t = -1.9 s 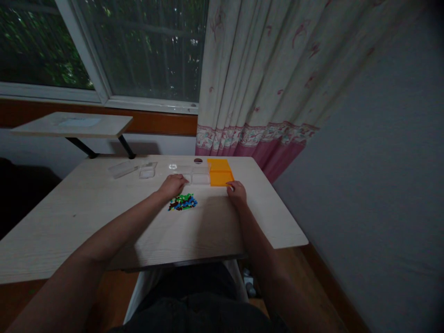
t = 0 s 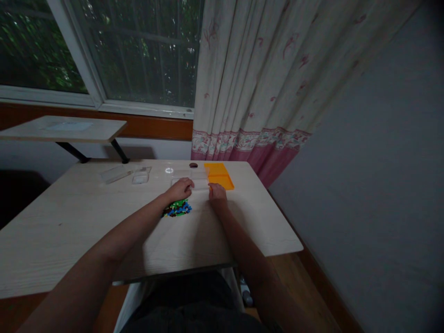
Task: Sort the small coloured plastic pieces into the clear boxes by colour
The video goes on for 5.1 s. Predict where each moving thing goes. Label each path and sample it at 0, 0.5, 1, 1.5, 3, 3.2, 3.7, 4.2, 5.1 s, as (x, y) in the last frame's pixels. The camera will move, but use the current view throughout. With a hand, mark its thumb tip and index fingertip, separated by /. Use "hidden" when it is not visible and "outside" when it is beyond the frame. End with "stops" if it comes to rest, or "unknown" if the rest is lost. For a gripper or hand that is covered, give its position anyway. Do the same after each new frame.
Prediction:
clear hinged plastic box: (201, 179) (201, 181) (200, 180) (200, 180) (207, 179) (209, 180) (212, 181) stops
clear hinged plastic box: (181, 177) (182, 177) (194, 181) stops
clear hinged plastic box: (115, 174) (115, 174) (115, 174) (116, 172) (170, 178) (172, 179) (176, 181) stops
small clear hinged box: (141, 175) (141, 175) (141, 175) (141, 175) (141, 175) (141, 175) (147, 174) (155, 178) (158, 182)
left hand: (189, 192)/(194, 189) (190, 191)/(194, 187) (137, 181)/(138, 170) (116, 177)/(118, 169) (178, 190)/(180, 189) (181, 190)/(182, 189) (153, 181)/(157, 173) (156, 190)/(161, 186) (163, 193)/(169, 191)
right hand: (212, 190)/(208, 185) (212, 190)/(208, 186) (213, 192)/(209, 185) (213, 192)/(210, 185) (217, 192)/(214, 187) (218, 192)/(217, 186) (223, 192)/(222, 186) (223, 192)/(222, 186) (224, 193)/(221, 190)

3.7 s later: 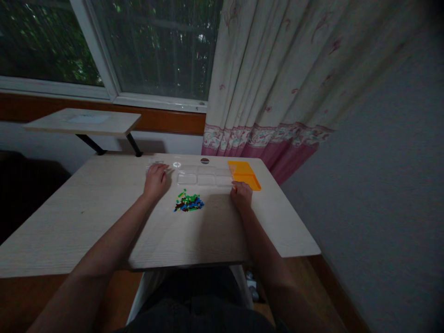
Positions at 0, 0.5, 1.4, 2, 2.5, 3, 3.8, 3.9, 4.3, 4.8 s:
small clear hinged box: (160, 167) (167, 172) (170, 176) stops
left hand: (165, 175)/(169, 167) (167, 184)/(172, 180) (175, 188)/(180, 186) (176, 187)/(180, 186) stops

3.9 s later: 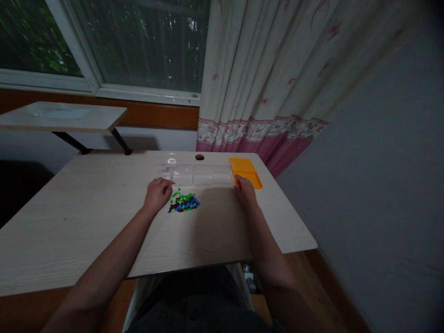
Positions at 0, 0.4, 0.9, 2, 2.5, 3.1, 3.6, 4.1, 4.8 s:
left hand: (170, 187)/(174, 184) (170, 187)/(174, 183) (172, 186)/(173, 184) (173, 187)/(173, 185) (172, 186)/(174, 184) (172, 187)/(174, 184) (170, 189)/(177, 187) (177, 197)/(186, 192) (183, 193)/(192, 191)
right hand: (237, 185)/(236, 175) (232, 186)/(233, 175) (232, 185)/(230, 182) (233, 187)/(229, 186) (231, 188)/(229, 179) (231, 187)/(228, 183) (223, 186)/(219, 180) (198, 199)/(193, 193) (202, 196)/(199, 195)

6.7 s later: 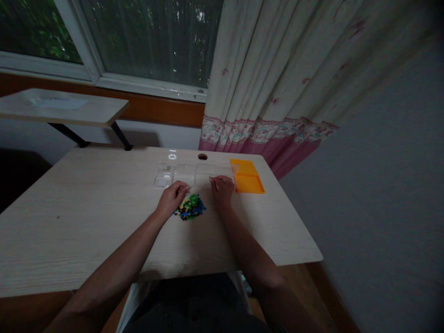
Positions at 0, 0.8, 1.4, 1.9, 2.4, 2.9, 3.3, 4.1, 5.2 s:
left hand: (187, 188)/(187, 190) (191, 190)/(192, 185) (200, 209)/(200, 204) (199, 215)/(198, 204) (196, 202)/(193, 203) (190, 192)/(190, 194) (191, 192)/(190, 194) (190, 195)/(190, 196) (188, 213)/(189, 212)
right hand: (212, 180)/(211, 180) (190, 198)/(190, 195) (216, 180)/(215, 182) (215, 179)/(214, 179) (201, 202)/(198, 202) (196, 209)/(192, 206) (194, 207)/(192, 205) (206, 189)/(206, 190) (204, 194)/(204, 195)

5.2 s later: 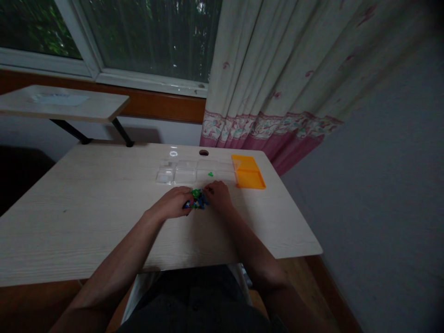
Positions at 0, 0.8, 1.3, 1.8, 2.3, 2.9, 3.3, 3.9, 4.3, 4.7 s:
small green plastic piece: hidden hidden hidden (203, 183) (208, 180) (214, 176) (214, 175) hidden hidden hidden
left hand: (189, 207)/(190, 207) (189, 198)/(190, 196) (186, 188)/(186, 188) (187, 191)/(192, 188) (195, 192)/(196, 194) (193, 190)/(191, 193) (196, 199)/(196, 196) (195, 199)/(195, 198) (193, 194)/(193, 195) (191, 192)/(194, 191)
right hand: (205, 189)/(205, 190) (199, 188)/(196, 191) (200, 185)/(200, 189) (205, 182)/(204, 185) (199, 188)/(198, 191) (217, 176)/(216, 178) (218, 173)/(216, 177) (205, 183)/(204, 184) (197, 197)/(193, 193) (198, 193)/(196, 193)

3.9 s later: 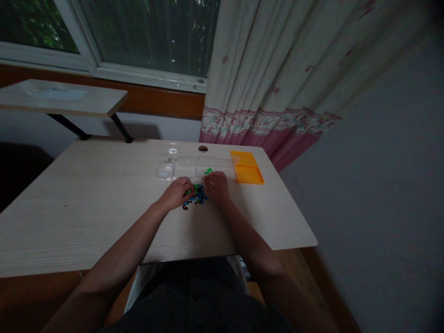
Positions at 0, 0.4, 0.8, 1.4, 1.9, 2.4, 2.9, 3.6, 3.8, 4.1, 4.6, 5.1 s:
small green plastic piece: hidden hidden hidden hidden hidden (203, 179) (213, 171) hidden hidden hidden hidden hidden
left hand: (194, 194)/(194, 193) (192, 190)/(193, 190) (191, 188)/(193, 186) (185, 192)/(188, 192) (189, 194)/(189, 193) (190, 192)/(187, 193) (189, 180)/(185, 183) (190, 177)/(189, 178) (192, 179)/(191, 180) (192, 181)/(191, 179) (186, 177)/(186, 176) (189, 188)/(192, 186)
right hand: (205, 178)/(203, 179) (196, 192)/(193, 188) (197, 188)/(195, 188) (202, 183)/(201, 182) (202, 183)/(201, 182) (205, 179)/(204, 179) (215, 172)/(214, 174) (192, 187)/(190, 183) (190, 187)/(189, 183) (191, 186)/(190, 185) (214, 171)/(213, 172) (213, 174)/(211, 175)

